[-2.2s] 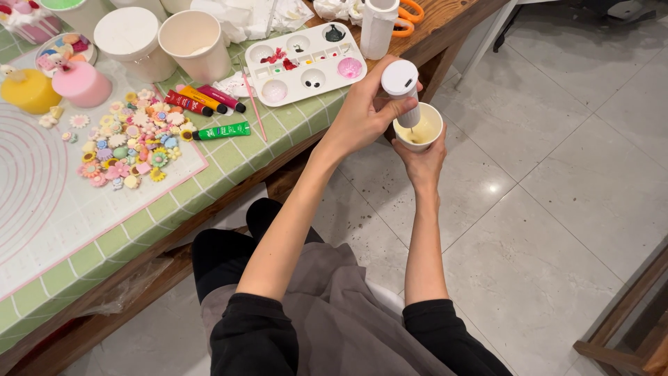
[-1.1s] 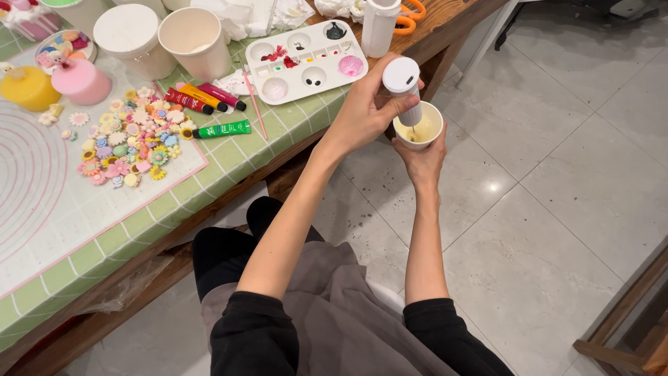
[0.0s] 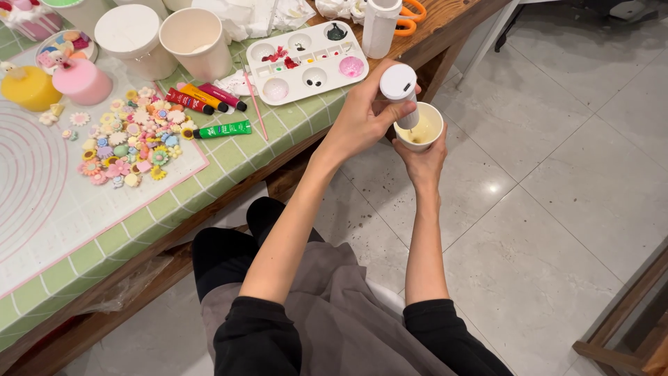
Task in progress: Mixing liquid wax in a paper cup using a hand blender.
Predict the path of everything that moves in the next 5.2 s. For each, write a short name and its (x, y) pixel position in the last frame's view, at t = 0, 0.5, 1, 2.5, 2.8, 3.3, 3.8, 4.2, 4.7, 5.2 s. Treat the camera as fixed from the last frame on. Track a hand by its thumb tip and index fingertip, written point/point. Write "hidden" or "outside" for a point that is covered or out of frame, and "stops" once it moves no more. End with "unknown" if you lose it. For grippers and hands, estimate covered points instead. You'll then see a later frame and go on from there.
white handheld electric blender: (402, 97) (400, 102) (387, 104) (352, 127) (359, 123) (425, 78) (441, 72) (443, 67) (443, 69) (441, 73)
paper cup of pale yellow wax: (419, 127) (419, 129) (415, 129) (404, 135) (404, 133) (415, 130) (432, 129) (425, 127) (422, 127) (417, 128)
left hand: (416, 105)/(411, 81) (413, 108)/(408, 84) (401, 109)/(392, 88) (361, 127)/(350, 114) (371, 123)/(357, 104) (446, 85)/(435, 54) (462, 79)/(452, 46) (466, 75)/(458, 36) (466, 79)/(456, 42) (464, 83)/(453, 45)
right hand: (392, 140)/(425, 117) (392, 140)/(425, 116) (389, 142)/(420, 119) (382, 152)/(407, 119) (382, 151)/(406, 121) (387, 141)/(420, 115) (401, 136)/(441, 121) (394, 136)/(432, 116) (392, 134)/(426, 115) (388, 135)/(425, 112)

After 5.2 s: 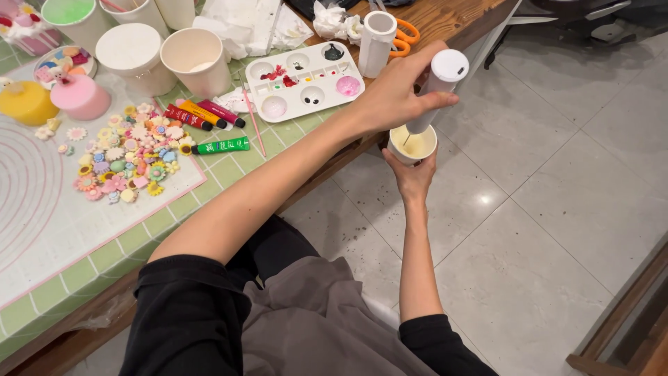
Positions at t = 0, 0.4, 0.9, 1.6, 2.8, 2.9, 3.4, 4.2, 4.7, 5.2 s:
left hand: (456, 102)/(446, 66) (460, 106)/(449, 77) (463, 108)/(454, 78) (467, 111)/(461, 80) (452, 103)/(441, 71) (456, 104)/(442, 74) (452, 104)/(441, 71) (452, 102)/(441, 70) (454, 104)/(444, 71) (447, 100)/(436, 67)

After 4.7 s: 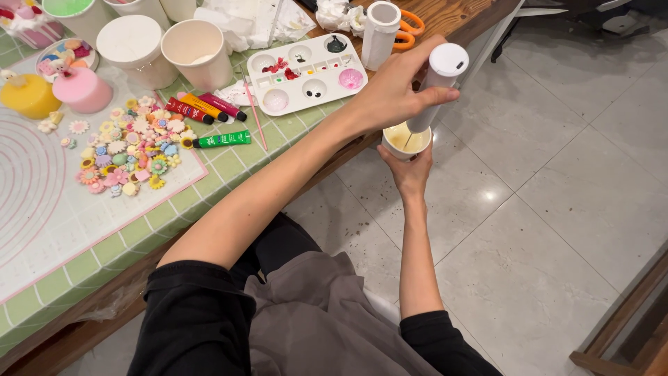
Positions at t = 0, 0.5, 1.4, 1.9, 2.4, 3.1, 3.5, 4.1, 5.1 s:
left hand: (457, 97)/(447, 63) (450, 93)/(439, 59) (455, 95)/(448, 55) (451, 94)/(442, 59) (445, 90)/(437, 54) stops

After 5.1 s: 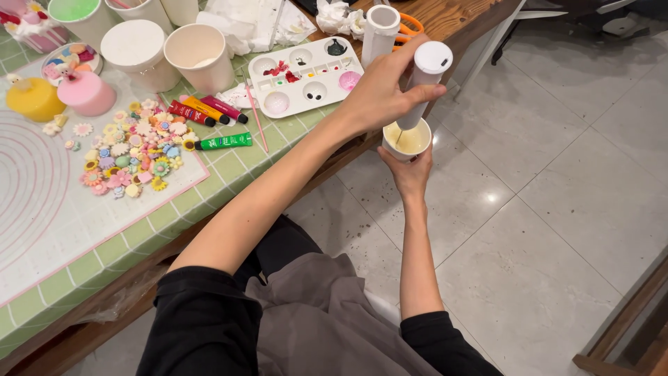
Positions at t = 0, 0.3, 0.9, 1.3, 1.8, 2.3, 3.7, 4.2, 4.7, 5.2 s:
left hand: (444, 92)/(437, 56) (446, 93)/(439, 57) (440, 91)/(430, 39) (437, 91)/(426, 39) (435, 92)/(422, 37) (439, 95)/(432, 49) (444, 97)/(437, 61) (441, 97)/(435, 60) (438, 97)/(430, 64) (435, 97)/(428, 57)

